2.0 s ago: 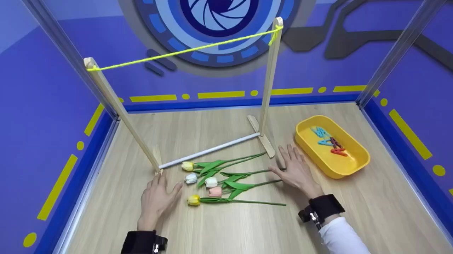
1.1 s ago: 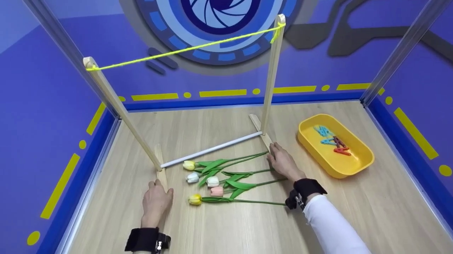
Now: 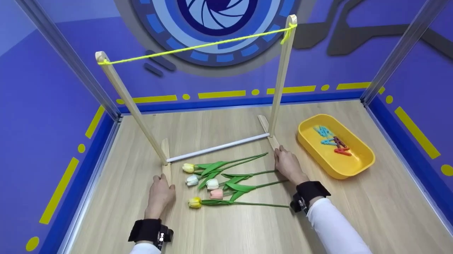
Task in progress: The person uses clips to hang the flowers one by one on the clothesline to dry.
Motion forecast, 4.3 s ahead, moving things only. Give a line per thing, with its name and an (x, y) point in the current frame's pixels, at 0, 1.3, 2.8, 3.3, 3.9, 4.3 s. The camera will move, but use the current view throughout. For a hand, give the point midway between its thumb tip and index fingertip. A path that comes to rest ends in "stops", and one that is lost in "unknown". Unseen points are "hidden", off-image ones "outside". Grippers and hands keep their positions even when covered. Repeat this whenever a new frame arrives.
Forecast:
wooden clothesline rack with yellow string: (218, 148) (230, 146) (233, 147) stops
left hand: (170, 181) (179, 172) (192, 163) (208, 164) (213, 164) (220, 163)
right hand: (278, 157) (290, 166) (317, 156) (323, 160) (315, 160) (311, 157)

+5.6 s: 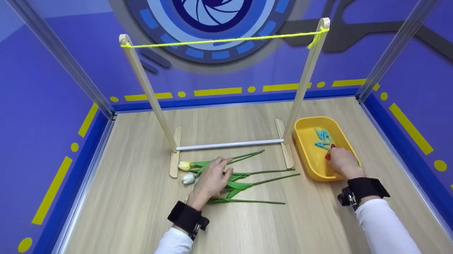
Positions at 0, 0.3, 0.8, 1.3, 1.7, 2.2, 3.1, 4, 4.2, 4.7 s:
red clip: (328, 157) (329, 159) (321, 150) (294, 148) (271, 154) (254, 164) (252, 169) stops
left hand: (235, 166) (237, 166) (237, 167) (242, 167) (245, 165) (252, 165) (254, 169) (252, 170) stops
right hand: (331, 161) (333, 163) (323, 156) (296, 149) (275, 157) (260, 166) (256, 168) (258, 171) stops

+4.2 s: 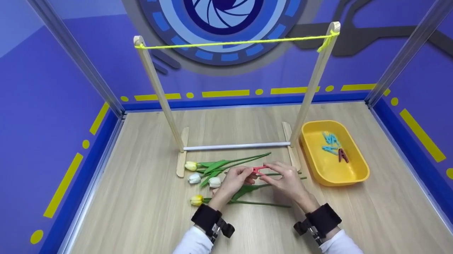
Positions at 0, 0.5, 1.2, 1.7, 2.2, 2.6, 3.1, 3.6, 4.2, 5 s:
red clip: (259, 170) (258, 169) (269, 169) (268, 170) (267, 173) stops
pale yellow tulip: (220, 162) (220, 162) (220, 162) (220, 162) (220, 162) (220, 162) (221, 161) (223, 158) (229, 155) (223, 146)
left hand: (258, 173) (255, 171) (237, 161) (229, 161) (228, 165) (227, 166) (227, 166) (229, 162) (237, 159) (228, 151)
right hand: (264, 174) (267, 173) (276, 173) (274, 175) (273, 179) stops

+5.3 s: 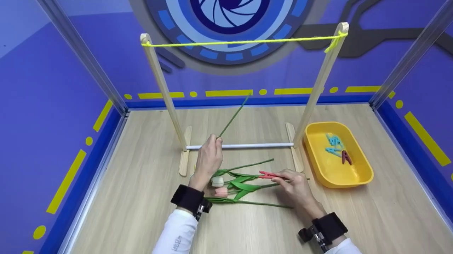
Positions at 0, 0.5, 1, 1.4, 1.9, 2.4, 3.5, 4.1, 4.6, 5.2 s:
red clip: (268, 175) (269, 174) (269, 176) (268, 176) (267, 177) (265, 175) (252, 155) (245, 128) (235, 105) (214, 69)
pale yellow tulip: (217, 140) (210, 132) (193, 118) (190, 115) (183, 108) (182, 104) (182, 100) stops
left hand: (223, 144) (216, 137) (200, 123) (199, 120) (191, 114) (191, 110) (191, 105) stops
right hand: (275, 180) (275, 180) (275, 181) (274, 181) (274, 182) (272, 179) (262, 157) (256, 132) (244, 111) (224, 71)

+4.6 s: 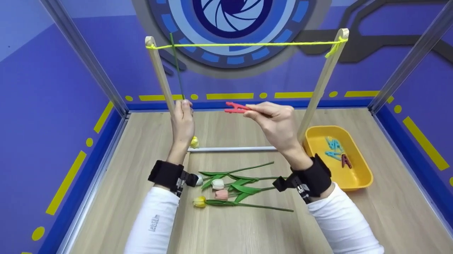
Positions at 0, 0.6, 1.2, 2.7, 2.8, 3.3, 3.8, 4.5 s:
red clip: (237, 108) (217, 72) (201, 49) (183, 57) (183, 57) (185, 52) stops
pale yellow tulip: (184, 102) (184, 101) (186, 101) (186, 103) (186, 103) (186, 103) (188, 104) (192, 93)
right hand: (247, 114) (227, 74) (211, 47) (192, 56) (191, 56) (204, 73) (233, 102) (253, 129)

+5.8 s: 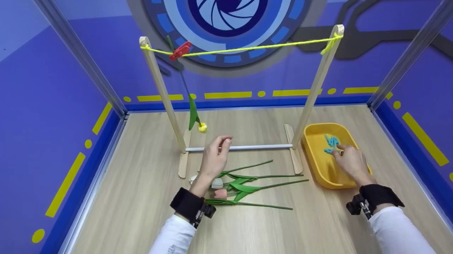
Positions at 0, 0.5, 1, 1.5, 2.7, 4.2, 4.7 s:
dark purple clip: (342, 153) (339, 155) (336, 156) (329, 161) (318, 149) (272, 160) (272, 162)
left hand: (233, 141) (252, 147) (266, 156) (271, 162) (279, 170) (271, 160) (270, 163)
right hand: (336, 150) (335, 160) (329, 167) (331, 164) (320, 157) (276, 164) (275, 162)

